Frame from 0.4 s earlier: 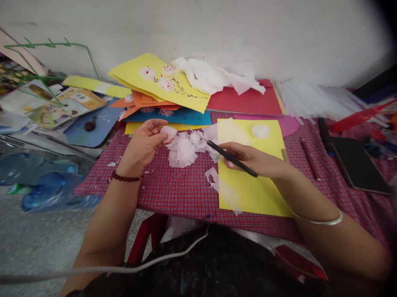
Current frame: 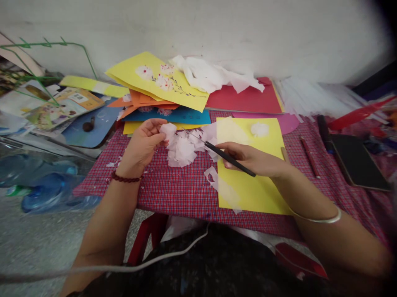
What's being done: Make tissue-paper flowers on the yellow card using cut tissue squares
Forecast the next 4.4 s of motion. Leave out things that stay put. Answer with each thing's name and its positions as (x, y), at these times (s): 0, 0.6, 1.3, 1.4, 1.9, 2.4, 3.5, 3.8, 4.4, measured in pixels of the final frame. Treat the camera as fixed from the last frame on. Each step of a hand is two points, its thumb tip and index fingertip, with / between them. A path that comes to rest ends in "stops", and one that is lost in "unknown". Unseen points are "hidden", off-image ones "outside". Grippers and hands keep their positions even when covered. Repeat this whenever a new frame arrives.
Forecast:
black-handled scissors: (216, 149) (218, 144) (215, 145) (214, 145) (223, 143) (223, 140) (211, 144) (208, 145) (216, 140)
ragged white tissue strip: (222, 188) (222, 188) (214, 180) (213, 178) (197, 140) (182, 119) (174, 120) (175, 123) (184, 128)
left hand: (170, 134)/(166, 123) (197, 157)/(198, 159) (233, 212)/(240, 194) (230, 206)/(236, 193) (198, 129)/(195, 137) (192, 117)/(184, 116) (179, 114)/(175, 117) (179, 118)/(178, 120) (162, 98)/(178, 119)
right hand: (221, 165)/(210, 151) (223, 160)/(213, 150) (218, 158)/(213, 150) (218, 159)/(212, 152) (225, 153)/(216, 147) (231, 151)/(220, 153) (219, 148)/(208, 156) (213, 151)/(207, 158) (221, 147)/(212, 152)

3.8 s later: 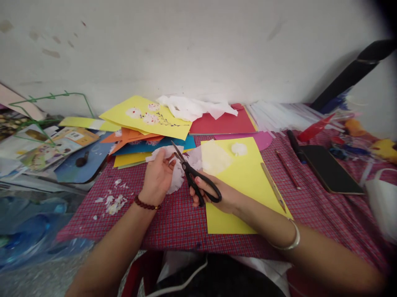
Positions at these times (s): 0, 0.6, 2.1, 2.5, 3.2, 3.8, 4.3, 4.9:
black-handled scissors: (190, 172) (196, 167) (196, 171) (198, 167) (195, 172) (198, 170) (196, 173) (195, 174)
ragged white tissue strip: (163, 153) (170, 157) (164, 147) (166, 150) (176, 150) (174, 157) (168, 148) (171, 160)
left hand: (164, 148)/(164, 150) (147, 136)/(162, 150) (166, 151)/(160, 144) (167, 151)/(160, 144) (175, 154)/(169, 142) (173, 154)/(171, 156) (172, 152)/(168, 156) (178, 159)/(172, 163)
right hand: (193, 178)/(192, 184) (199, 174)/(196, 177) (200, 179)/(200, 183) (200, 176)/(201, 179) (196, 182)/(200, 183) (197, 178)/(203, 181) (198, 183)/(203, 186) (199, 182)/(200, 184)

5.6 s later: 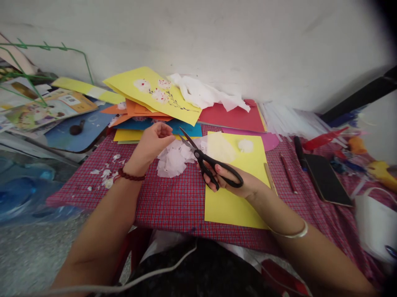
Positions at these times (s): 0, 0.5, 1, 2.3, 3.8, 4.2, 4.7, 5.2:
black-handled scissors: (203, 159) (234, 144) (241, 144) (271, 128) (316, 165) (307, 194) (358, 199) (365, 203)
large translucent white tissue sheet: (218, 148) (218, 148) (223, 154) (233, 126) (260, 203) (252, 198) (252, 198) (247, 197)
left hand: (175, 138)/(172, 133) (183, 140)/(182, 139) (206, 139)/(205, 139) (215, 120)/(218, 119) (235, 214)/(261, 202) (202, 168)/(204, 168) (182, 157)/(182, 152) (247, 182)/(251, 169)
right hand: (213, 167)/(206, 175) (244, 154)/(236, 155) (248, 149)/(242, 152) (274, 130)/(264, 137) (324, 185)/(308, 182) (317, 218)/(295, 205) (395, 239)/(326, 204) outside/(329, 204)

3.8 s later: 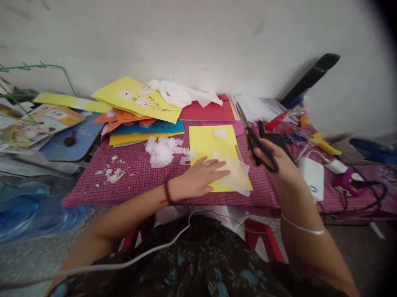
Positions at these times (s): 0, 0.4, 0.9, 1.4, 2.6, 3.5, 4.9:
black-handled scissors: (252, 139) (255, 160) (283, 157) (287, 158) (246, 203) (234, 194) (236, 197)
large translucent white tissue sheet: (231, 174) (227, 172) (227, 172) (224, 173) (193, 172) (193, 173) (202, 178)
left hand: (213, 184)/(229, 172) (187, 156)/(189, 157) (169, 150)/(169, 146) (223, 162)/(227, 152) (212, 196)/(207, 187) (209, 193)/(207, 190) (216, 198)/(215, 199)
right hand: (253, 150)/(252, 151) (258, 173)/(250, 169) (297, 175)/(268, 164) (299, 174)/(270, 164) (265, 214)/(244, 211) (239, 202)/(231, 199) (237, 204)/(237, 207)

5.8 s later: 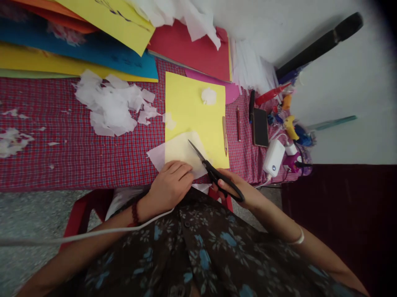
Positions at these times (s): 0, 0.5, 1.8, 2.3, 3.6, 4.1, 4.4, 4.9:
black-handled scissors: (212, 171) (211, 169) (232, 155) (230, 141) (154, 129) (144, 129) (145, 128) (150, 125)
large translucent white tissue sheet: (179, 155) (179, 155) (178, 167) stops
narrow white tissue strip: hidden hidden (208, 144) (180, 117) (62, 86) (73, 89) (80, 97) (62, 88)
left hand: (192, 180)/(192, 180) (192, 179)/(191, 180) (209, 152)/(209, 134) (188, 120)/(185, 114) (80, 102)/(75, 109) (99, 107)/(93, 112) (103, 106)/(97, 111) (64, 90)/(54, 92)
right hand: (216, 181)/(213, 183) (218, 180)/(214, 186) (254, 175)/(219, 164) (256, 165)/(216, 149) (164, 144)/(159, 145) (155, 145)/(157, 147) (150, 143)/(151, 142) (158, 136)/(158, 140)

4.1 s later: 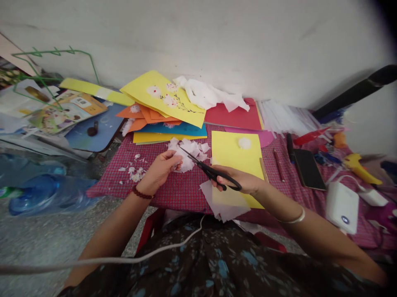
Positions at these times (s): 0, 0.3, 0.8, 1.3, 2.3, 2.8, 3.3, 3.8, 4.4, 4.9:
black-handled scissors: (207, 170) (206, 169) (208, 167) (203, 168) (207, 165) (222, 171) (278, 196) (285, 198) (279, 237) (270, 230)
large translucent white tissue sheet: (224, 200) (224, 200) (224, 200) (224, 200) (224, 200) (224, 200) (228, 194) (237, 185) (230, 183) (232, 186)
left hand: (184, 157)/(180, 159) (186, 157)/(181, 159) (173, 151)/(168, 152) (176, 153)/(171, 150) (174, 151)/(177, 144) (183, 153)/(184, 156) (218, 186)/(222, 168) (228, 172)/(228, 158) (222, 188)/(207, 167) (231, 205)/(231, 201)
right hand: (217, 180)/(211, 181) (212, 179)/(207, 178) (215, 174)/(211, 176) (214, 177)/(205, 180) (218, 172)/(211, 178) (238, 181)/(227, 188) (294, 220)/(268, 200) (304, 225)/(277, 200) (310, 273)/(267, 233) (296, 256)/(261, 229)

